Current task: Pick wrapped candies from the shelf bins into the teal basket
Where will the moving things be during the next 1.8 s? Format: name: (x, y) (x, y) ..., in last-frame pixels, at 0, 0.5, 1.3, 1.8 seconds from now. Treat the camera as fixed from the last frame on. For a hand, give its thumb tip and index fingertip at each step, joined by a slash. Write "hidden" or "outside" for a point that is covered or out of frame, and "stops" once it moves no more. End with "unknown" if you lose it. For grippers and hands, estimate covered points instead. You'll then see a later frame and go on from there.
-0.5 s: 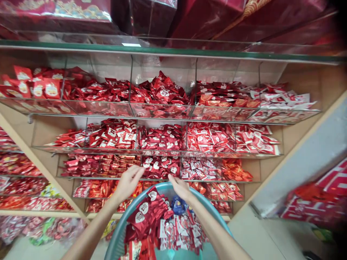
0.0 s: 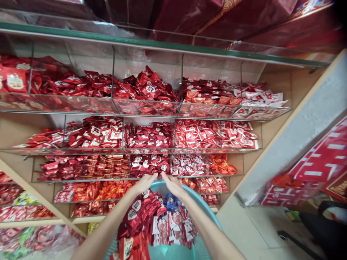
left hand: (159, 175)/(160, 185) (162, 172)/(164, 177) stops
right hand: (164, 173)/(162, 177) (165, 175)/(164, 178) (192, 160)/(191, 163) (195, 164)/(194, 168)

